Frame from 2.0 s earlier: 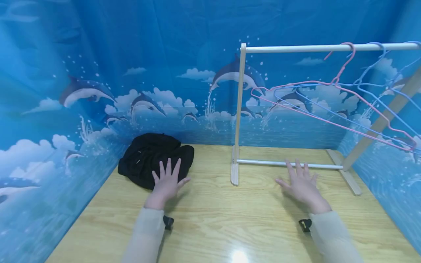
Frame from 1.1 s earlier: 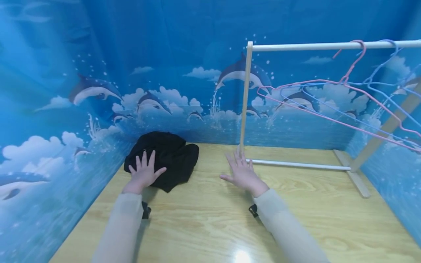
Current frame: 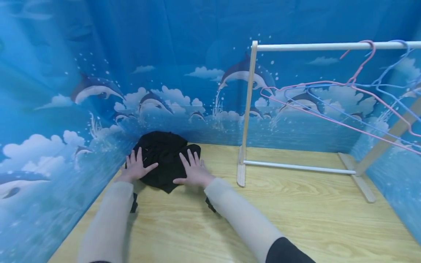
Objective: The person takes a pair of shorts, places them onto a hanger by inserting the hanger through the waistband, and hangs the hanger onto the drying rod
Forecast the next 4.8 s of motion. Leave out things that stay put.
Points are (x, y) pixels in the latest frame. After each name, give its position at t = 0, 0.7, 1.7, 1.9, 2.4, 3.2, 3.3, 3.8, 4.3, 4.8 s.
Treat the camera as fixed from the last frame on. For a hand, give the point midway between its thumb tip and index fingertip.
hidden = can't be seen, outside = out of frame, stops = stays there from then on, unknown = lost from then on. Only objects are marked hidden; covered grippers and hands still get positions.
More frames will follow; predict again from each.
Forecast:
black shorts: (164, 158) (164, 157) (171, 167) (172, 168) (174, 168) (177, 169) (177, 169) (179, 169) (180, 171) (181, 176)
left hand: (147, 155) (154, 160) (170, 175) (171, 176) (177, 177) (160, 159) (160, 162) (167, 171) (169, 173) (172, 172)

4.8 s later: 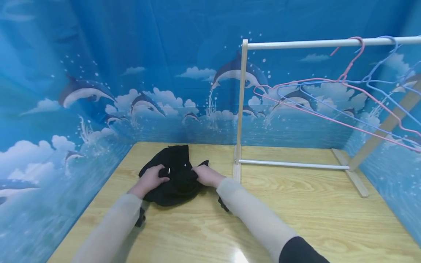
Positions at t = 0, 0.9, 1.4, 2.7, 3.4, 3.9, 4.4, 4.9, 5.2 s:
black shorts: (175, 178) (212, 186) (235, 204) (242, 209) stops
left hand: (166, 174) (195, 179) (224, 209) (214, 171) (212, 167) (214, 175) (217, 174) (218, 168) (216, 164)
right hand: (191, 176) (237, 169) (269, 181) (287, 183) (280, 203) stops

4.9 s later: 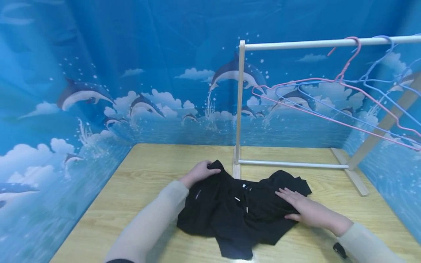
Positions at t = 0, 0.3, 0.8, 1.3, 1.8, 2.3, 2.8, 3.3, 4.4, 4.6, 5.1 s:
left hand: (217, 169) (215, 165) (210, 158) (205, 157) (201, 160) (199, 160) (200, 167) stops
right hand: (280, 205) (280, 206) (281, 203) (289, 191) (297, 175) (301, 175) (291, 195) (288, 210) (347, 149) (370, 140) (393, 137)

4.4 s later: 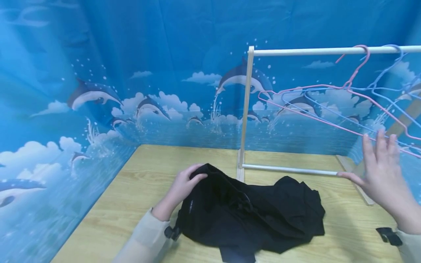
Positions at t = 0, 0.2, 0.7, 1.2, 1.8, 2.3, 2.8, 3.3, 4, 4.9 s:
pink hanger: (343, 109) (343, 109) (343, 109) (343, 109) (340, 109) (333, 108) (322, 108) (319, 108) (315, 109) (322, 104)
right hand: (354, 156) (379, 147) (402, 145) (404, 147) (399, 143) (377, 144) (356, 148) (342, 155) (337, 158) (345, 155)

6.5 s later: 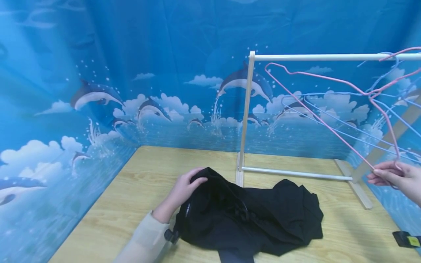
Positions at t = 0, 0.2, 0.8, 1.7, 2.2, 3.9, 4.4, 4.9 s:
pink hanger: (349, 113) (350, 122) (355, 137) (326, 161) (319, 174) hidden hidden (296, 183)
right hand: (372, 170) (374, 177) (381, 190) (367, 209) (365, 216) unknown

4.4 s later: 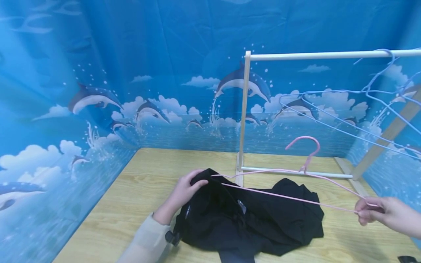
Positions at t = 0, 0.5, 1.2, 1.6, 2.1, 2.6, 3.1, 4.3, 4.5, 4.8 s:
pink hanger: hidden (295, 183) (291, 182) (286, 181) (283, 182) (281, 181) (274, 182) (259, 184) (257, 185) (254, 186)
left hand: (207, 176) (208, 176) (211, 176) (213, 177) (214, 177) (216, 179) (220, 182) (225, 180) (227, 180) (229, 179)

